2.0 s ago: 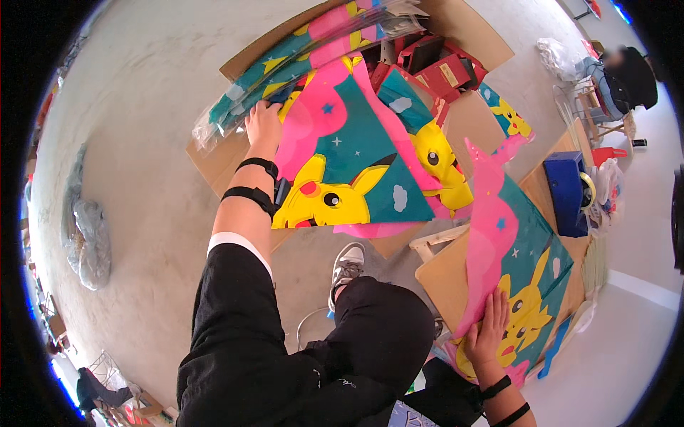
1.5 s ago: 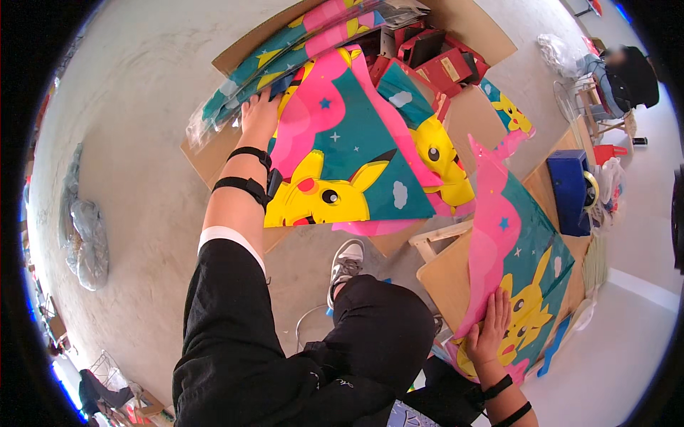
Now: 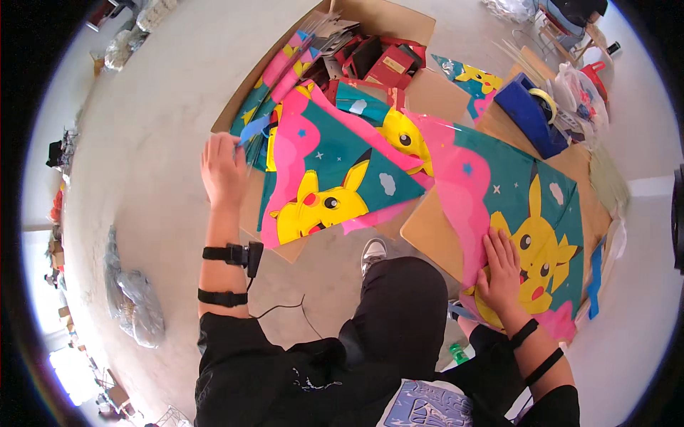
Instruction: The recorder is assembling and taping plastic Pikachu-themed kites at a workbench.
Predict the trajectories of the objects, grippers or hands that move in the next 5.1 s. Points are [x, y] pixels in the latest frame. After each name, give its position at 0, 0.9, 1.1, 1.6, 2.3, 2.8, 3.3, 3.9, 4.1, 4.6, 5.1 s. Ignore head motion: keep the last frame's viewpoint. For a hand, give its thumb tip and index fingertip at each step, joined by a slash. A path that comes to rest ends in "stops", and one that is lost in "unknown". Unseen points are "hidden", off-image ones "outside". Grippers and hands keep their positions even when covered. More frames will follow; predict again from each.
long blue plastic ribbon: [253, 129] [281, 179] [285, 175] [280, 172] [260, 117] [164, 321] outside outside outside outside outside
left hand: [242, 147]/[237, 145] [279, 206]/[276, 206] [282, 201]/[277, 201] [286, 198]/[282, 196] [213, 100]/[210, 99] unknown
right hand: [485, 273]/[489, 238] [486, 271]/[488, 236] [486, 272]/[489, 236] [486, 272]/[489, 236] [483, 269]/[489, 236] [493, 264]/[499, 240] outside outside outside outside outside

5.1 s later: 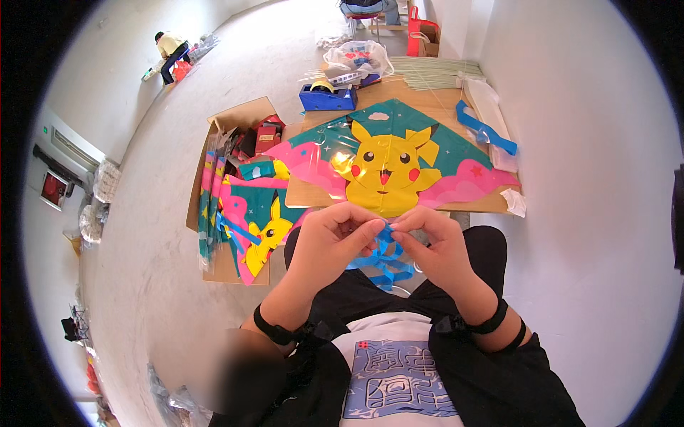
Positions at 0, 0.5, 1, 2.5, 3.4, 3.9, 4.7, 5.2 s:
long blue plastic ribbon: [381, 251] [340, 208] [238, 244] [260, 256] [270, 262] [381, 264] [467, 236] [460, 235]
long blue plastic ribbon: hidden [421, 206] [439, 159] [491, 153] [514, 138] stops
left hand: [379, 229]/[376, 225] [268, 195]/[278, 191] [145, 290]/[151, 281] [155, 264]/[159, 259] [218, 257]/[219, 255] [387, 261]/[387, 254] [397, 307]/[416, 275] [379, 265]/[388, 238]
right hand: [398, 238]/[397, 230] [463, 191]/[464, 190] [522, 78]/[524, 74] [495, 109]/[494, 105] [430, 185]/[411, 161] [392, 275]/[389, 265] [509, 175]/[503, 168] [489, 193]/[496, 162]

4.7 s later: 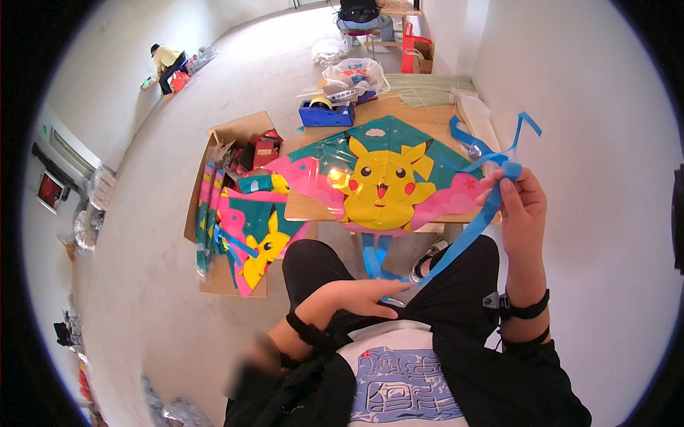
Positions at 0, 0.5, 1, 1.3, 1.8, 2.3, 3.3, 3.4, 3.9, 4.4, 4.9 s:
long blue plastic ribbon: [462, 243] [455, 244] [403, 221] [380, 220] [372, 245] [399, 222] [407, 219] [408, 220] [407, 219] [405, 213] [390, 207]
piece of clear tape: hidden hidden hidden hidden hidden hidden hidden [346, 96] [365, 96] [371, 97] [412, 136]
left hand: [396, 314]/[414, 283] [377, 275]/[385, 250] [394, 223]/[396, 212] [365, 190]/[362, 190] [380, 231]/[381, 227] [395, 225]/[393, 221] [405, 223]/[402, 218] [404, 223]/[402, 218] [403, 224]/[399, 218] [399, 219]/[397, 213] [392, 197]/[392, 196]
right hand: [499, 185]/[493, 178] [481, 202]/[487, 173] [406, 248]/[404, 227] [382, 272]/[371, 257] [423, 216]/[416, 212] [371, 120]/[369, 119] [344, 95]/[350, 98] [342, 93]/[349, 95] [366, 97]/[373, 99] [374, 96]/[375, 97] [419, 142]/[417, 135]

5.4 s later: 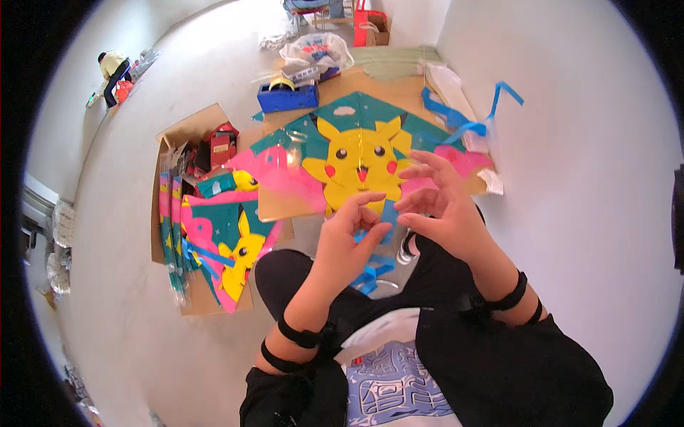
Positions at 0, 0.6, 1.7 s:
long blue plastic ribbon: [387, 219] [423, 260] [424, 274]
piece of clear tape: [398, 209] [437, 244] [442, 269]
left hand: [384, 229]/[378, 200] [422, 271]/[419, 249] [419, 271]/[411, 278]
right hand: [407, 214]/[417, 156] [445, 252]/[452, 183] [460, 269]/[465, 270]

